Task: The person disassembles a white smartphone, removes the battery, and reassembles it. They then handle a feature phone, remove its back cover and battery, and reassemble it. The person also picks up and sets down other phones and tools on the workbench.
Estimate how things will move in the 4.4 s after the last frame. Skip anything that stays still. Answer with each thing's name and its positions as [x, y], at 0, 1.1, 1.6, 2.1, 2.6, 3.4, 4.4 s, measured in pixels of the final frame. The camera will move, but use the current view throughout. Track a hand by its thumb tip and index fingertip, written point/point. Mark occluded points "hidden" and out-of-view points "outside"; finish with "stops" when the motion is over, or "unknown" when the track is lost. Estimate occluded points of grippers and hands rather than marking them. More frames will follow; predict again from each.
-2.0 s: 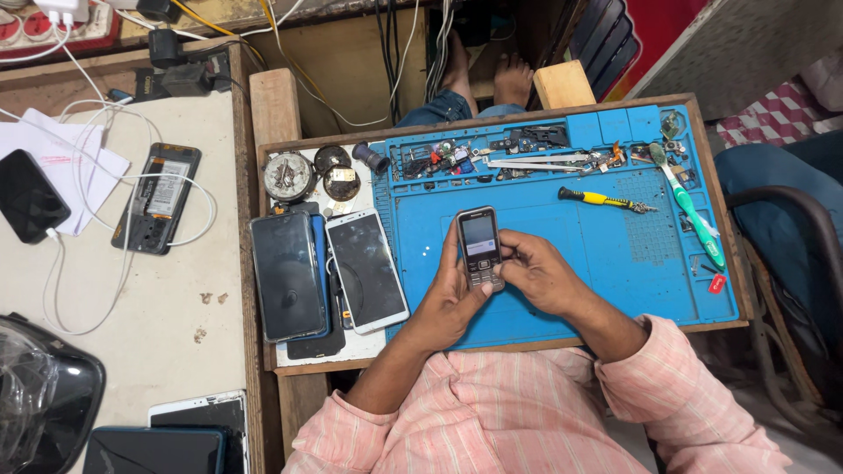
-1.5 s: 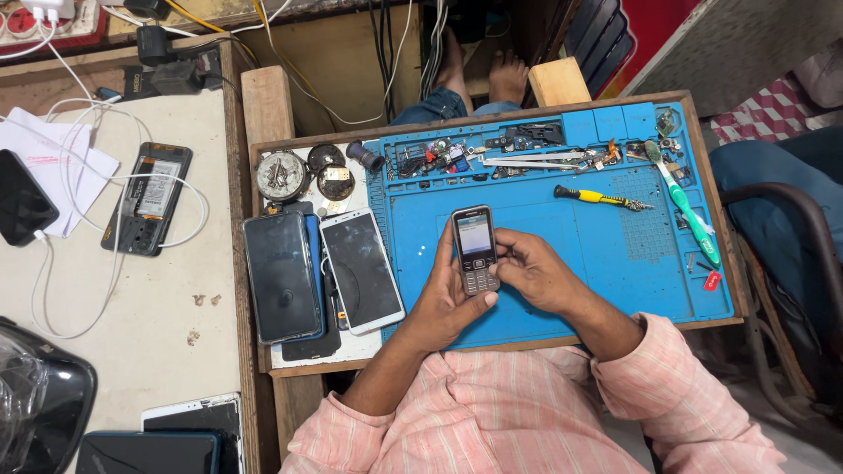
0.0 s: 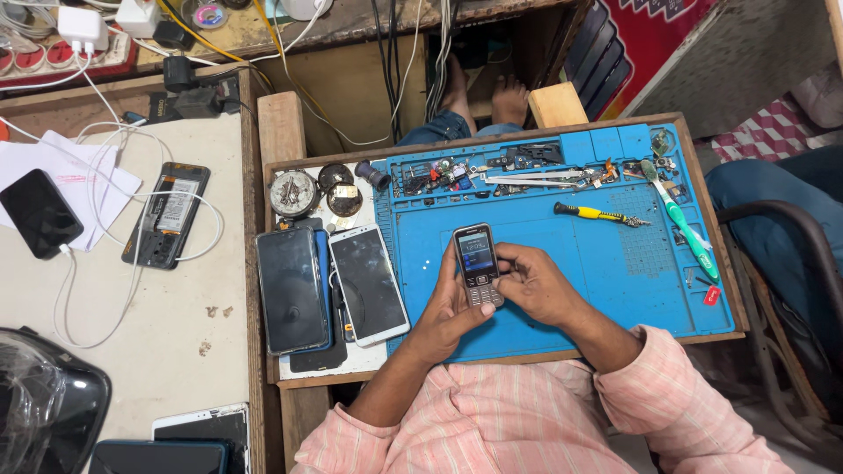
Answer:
maroon keypad feature phone: [478, 266] [478, 268] [480, 270] [473, 268] [470, 268] [457, 260] [454, 261]
left hand: [492, 307]/[466, 229] [489, 313]/[462, 231] [482, 300]/[460, 235] [446, 275]/[453, 225] [440, 271]/[458, 240] [452, 267]/[439, 219] [464, 269]/[426, 224]
right hand: [496, 282]/[475, 264] [498, 284]/[477, 265] [494, 283]/[477, 267] [492, 268]/[469, 238] [478, 297]/[463, 249] [501, 288]/[493, 259] [494, 293]/[482, 270]

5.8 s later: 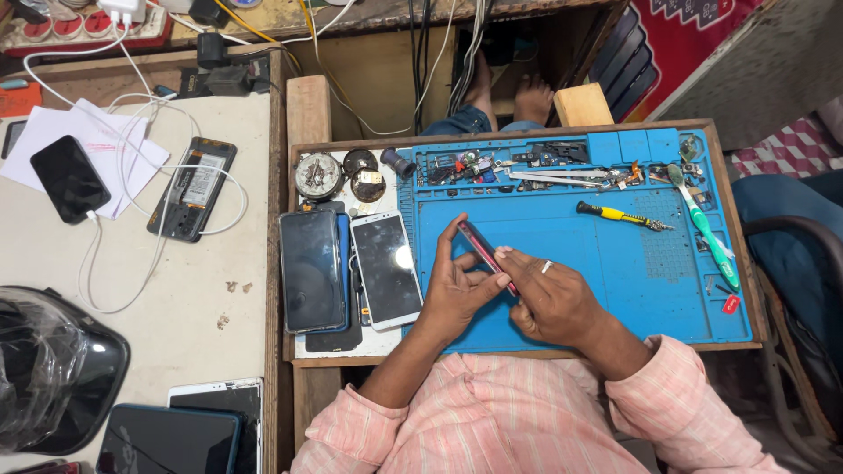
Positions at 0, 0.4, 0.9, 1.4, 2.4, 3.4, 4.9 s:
maroon keypad feature phone: [486, 257] [482, 259] [483, 261] [482, 263] [481, 261] [493, 273] [504, 276]
maroon phone back cover: [489, 255] [484, 258] [484, 258] [485, 260] [530, 247] stops
black and silver phone battery: hidden hidden hidden hidden [483, 271] [498, 279] [585, 234]
left hand: [503, 279]/[463, 215] [498, 275]/[448, 214] [493, 271]/[462, 222] [494, 273]/[460, 223] [483, 264]/[476, 225] [461, 260]/[496, 241] [430, 270]/[514, 243]
right hand: [513, 290]/[503, 249] [522, 292]/[500, 254] [516, 290]/[505, 264] [518, 283]/[505, 259] [559, 245]/[553, 219] [507, 296]/[519, 289] [586, 240]/[581, 229]

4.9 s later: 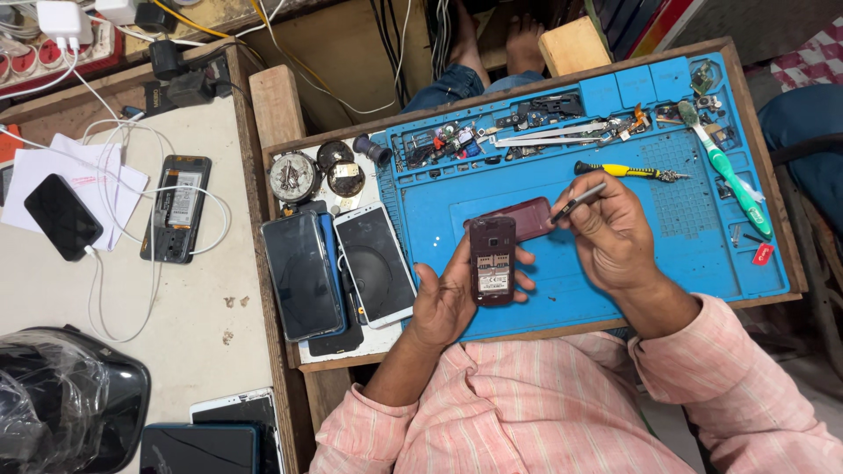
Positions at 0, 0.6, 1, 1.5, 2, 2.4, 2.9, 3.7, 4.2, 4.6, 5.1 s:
black and silver phone battery: [578, 201] [566, 201] [560, 204] [557, 207] [556, 209] [552, 210] [553, 213] [554, 213] [553, 213] [561, 208] [562, 207]
left hand: [410, 267]/[502, 221] [415, 269]/[506, 225] [417, 263]/[500, 222] [490, 263]/[492, 235] [490, 265]/[493, 237] [486, 266]/[489, 235] [480, 263]/[486, 234] [492, 262]/[495, 237] [494, 263]/[495, 234] [504, 283]/[495, 228] [501, 279]/[488, 230]
right hand: [579, 208]/[574, 197] [567, 211]/[567, 189] [563, 213]/[568, 195] [557, 215]/[562, 198] [554, 217]/[560, 201] [552, 220]/[557, 203] [552, 221]/[555, 205] [552, 221]/[556, 205] [553, 220]/[556, 205] [562, 216]/[566, 195] [563, 216]/[569, 196]

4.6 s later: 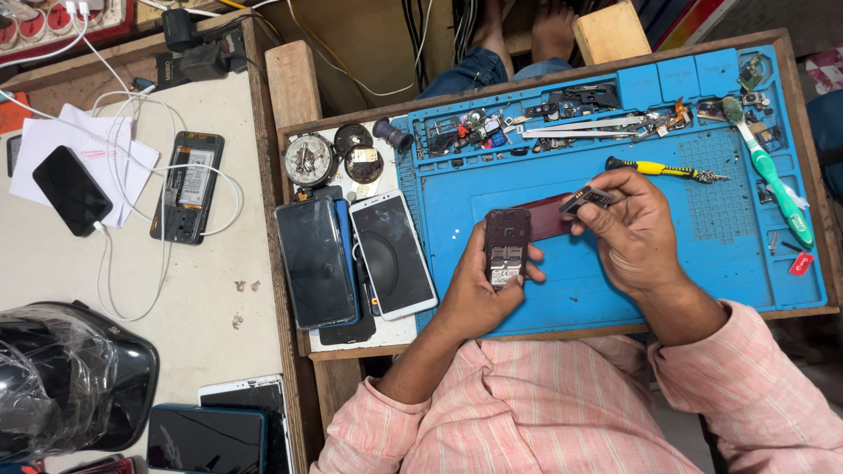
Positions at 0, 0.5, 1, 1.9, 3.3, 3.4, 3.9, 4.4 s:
black and silver phone battery: [586, 201] [587, 200] [590, 194] [600, 196] [502, 249] [502, 249] [507, 264] [515, 261]
left hand: [521, 277]/[515, 219] [519, 272]/[507, 222] [516, 272]/[489, 200] [450, 250]/[472, 188] [424, 255]/[465, 192] [424, 256]/[465, 193] [427, 277]/[481, 193] [431, 276]/[495, 197]
right hand: [587, 209]/[593, 188] [588, 209]/[595, 188] [592, 197]/[596, 177] [608, 195]/[612, 184] [517, 273]/[513, 257] [517, 275]/[513, 259] [516, 297]/[519, 199] [523, 253]/[513, 232]

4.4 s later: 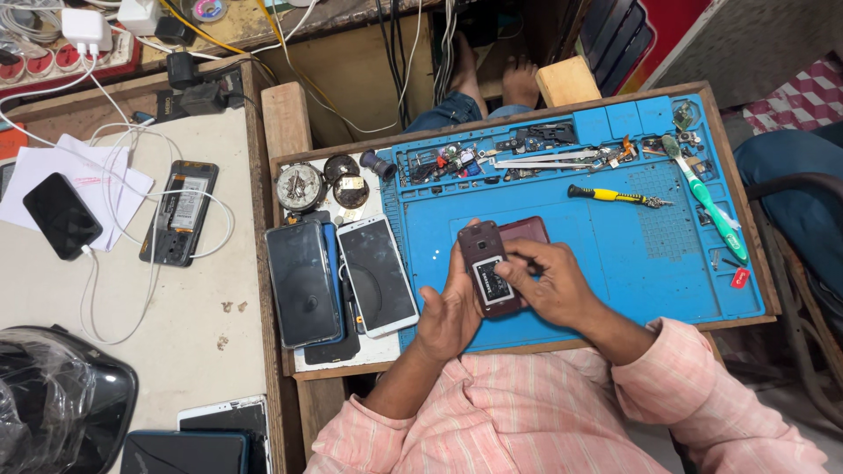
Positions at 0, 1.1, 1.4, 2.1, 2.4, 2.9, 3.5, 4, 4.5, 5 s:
maroon keypad feature phone: [490, 269] [458, 252] [464, 253] [458, 246] [470, 258] [470, 260] [497, 275] [501, 280] [504, 262] [504, 261]
maroon phone back cover: [519, 234] [545, 197] [546, 200] [486, 260] [475, 259] [469, 260] [497, 275] [501, 280] [507, 267] [513, 264]
black and silver phone battery: [493, 280] [465, 264] [471, 265] [462, 262] hidden hidden hidden hidden hidden hidden
left hand: [416, 290]/[474, 222] [482, 277]/[437, 211] [488, 286]/[442, 211] [475, 285]/[442, 210] [482, 272]/[451, 213] [472, 258]/[466, 222] [499, 275]/[511, 254] [502, 279]/[518, 257] [472, 261]/[515, 255] [493, 274]/[511, 268]
right hand: [500, 273]/[491, 255] [565, 213]/[571, 204] [562, 215]/[564, 188] [507, 270]/[501, 225] [493, 276]/[492, 241] [476, 316]/[485, 244] [522, 243]/[512, 237] [520, 243]/[510, 240] [546, 232]/[530, 230] [526, 238]/[515, 214]

